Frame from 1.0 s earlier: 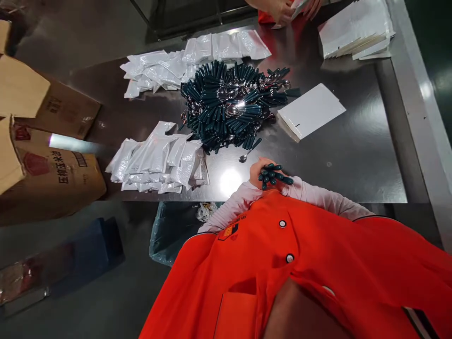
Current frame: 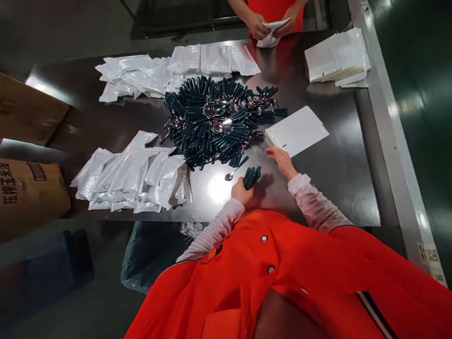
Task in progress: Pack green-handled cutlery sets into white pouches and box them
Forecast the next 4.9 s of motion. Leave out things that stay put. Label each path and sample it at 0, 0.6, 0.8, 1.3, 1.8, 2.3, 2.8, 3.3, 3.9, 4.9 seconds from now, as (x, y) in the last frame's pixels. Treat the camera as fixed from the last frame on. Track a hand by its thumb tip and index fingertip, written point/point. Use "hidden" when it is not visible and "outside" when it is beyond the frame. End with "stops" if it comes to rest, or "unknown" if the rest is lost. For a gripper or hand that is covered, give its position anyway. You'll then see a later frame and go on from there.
bunch of green-handled cutlery: (251, 178) (253, 182) (247, 190) (238, 188) (227, 187) hidden hidden hidden hidden hidden
white padded pouch: (299, 131) (279, 159) (276, 175) (277, 167) (273, 203) (239, 210) (242, 202) (239, 201) (243, 199) (161, 167)
left hand: (251, 189)/(248, 183) (249, 191)/(245, 185) (243, 191)/(240, 189) unknown
right hand: (269, 150)/(265, 152) (265, 175)/(264, 175) (255, 181)/(253, 183) (249, 187)/(244, 185) (251, 202)/(248, 192) (230, 210)/(228, 194) (244, 191)/(242, 189) (243, 189)/(250, 192) (251, 185)/(249, 183) (231, 177)/(232, 175)

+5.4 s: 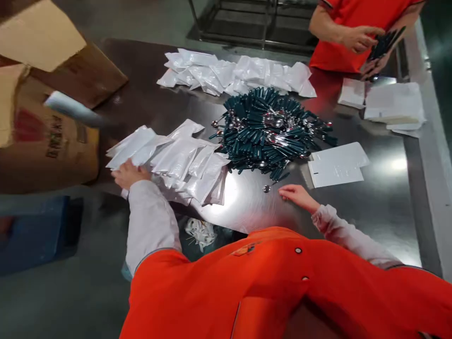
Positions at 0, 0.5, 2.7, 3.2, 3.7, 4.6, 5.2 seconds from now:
bunch of green-handled cutlery: hidden (279, 130) (295, 203) (293, 209) (292, 198) (271, 207) (271, 212)
white padded pouch: (337, 168) (337, 168) (337, 168) (337, 168) (337, 168) (307, 205) (310, 206)
left hand: (146, 172)/(142, 166) (186, 193)/(182, 192) (293, 197)/(289, 181) (292, 206)/(280, 187) unknown
right hand: (277, 194)/(279, 194) (279, 132)/(277, 126) (285, 216)/(282, 208) (286, 222)/(285, 210) (292, 209)/(288, 186) (285, 205)/(281, 207) (277, 214)/(275, 212)

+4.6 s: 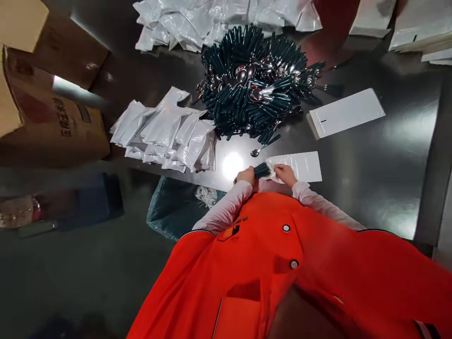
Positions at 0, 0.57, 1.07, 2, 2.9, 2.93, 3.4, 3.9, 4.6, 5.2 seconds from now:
white padded pouch: (295, 168) (290, 168) (265, 184) (260, 179) (260, 176) (261, 177) (258, 181) (252, 175) (230, 153) (220, 163)
left hand: (256, 175)/(252, 172) (259, 178)/(257, 168) (264, 159)/(267, 147) (263, 161)/(260, 159) (254, 164)/(247, 164) (256, 164)/(249, 165) (232, 155)/(232, 148) (246, 168)/(246, 168) (224, 159)/(217, 152) (193, 185)/(181, 181)
right hand: (273, 169)/(270, 171) (260, 177)/(259, 175) (252, 171)/(252, 166) (257, 164)/(258, 163) (269, 165)/(275, 169) (271, 165)/(276, 169) (278, 169)/(274, 164) unknown

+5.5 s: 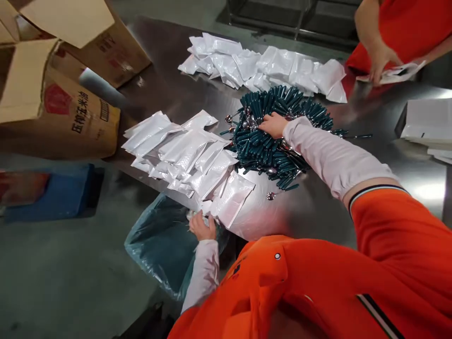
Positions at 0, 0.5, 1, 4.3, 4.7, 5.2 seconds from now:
bunch of green-handled cutlery: (260, 126) (260, 125) (263, 119) (280, 214) (269, 221) (280, 205)
green-handled spoon: (281, 191) (281, 191) (281, 191) (281, 191) (282, 187) (286, 205)
left hand: (210, 216)/(203, 210) (218, 209)/(219, 208) (222, 207)/(224, 207) (295, 227)/(285, 217) (280, 219)/(272, 219) (295, 214)/(285, 209)
right hand: (262, 129)/(263, 130) (271, 136)/(262, 132) (264, 126)/(262, 120) (278, 206)/(279, 199) (294, 192)/(291, 190) (289, 200)/(285, 201)

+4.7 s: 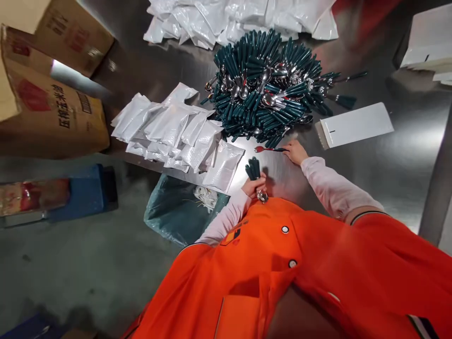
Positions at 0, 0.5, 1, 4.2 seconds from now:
bunch of green-handled cutlery: (256, 178) (267, 163) (267, 164) hidden
green-handled spoon: (272, 149) (273, 162) hidden hidden
white padded pouch: (357, 124) (357, 124) (358, 123) (273, 199)
left hand: (266, 174)/(260, 176) (281, 169)/(273, 166) (278, 171)/(272, 167) (258, 176)/(254, 179)
right hand: (283, 152)/(281, 150) (276, 157)/(271, 159) (329, 133)/(329, 132) (272, 185)/(267, 178)

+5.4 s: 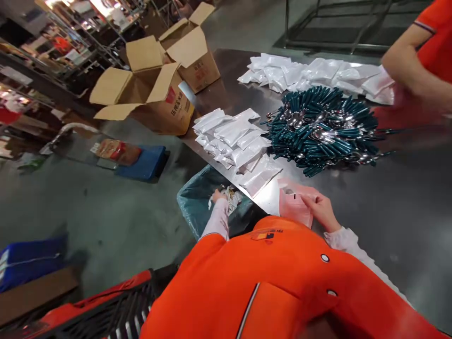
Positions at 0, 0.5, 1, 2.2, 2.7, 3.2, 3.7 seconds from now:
white padded pouch: (297, 202) (306, 205) (312, 214) (229, 211) (153, 228) (104, 242) (67, 157)
trash bin with teal liner: (210, 201) (210, 201) (210, 201) (210, 201) (210, 201) (210, 208) (191, 197)
right hand: (300, 195)/(306, 203) (317, 205)/(315, 204) (336, 212)/(330, 210) (234, 195)/(239, 194) (201, 231)/(209, 224) (192, 237)/(197, 228) (171, 172)/(178, 171)

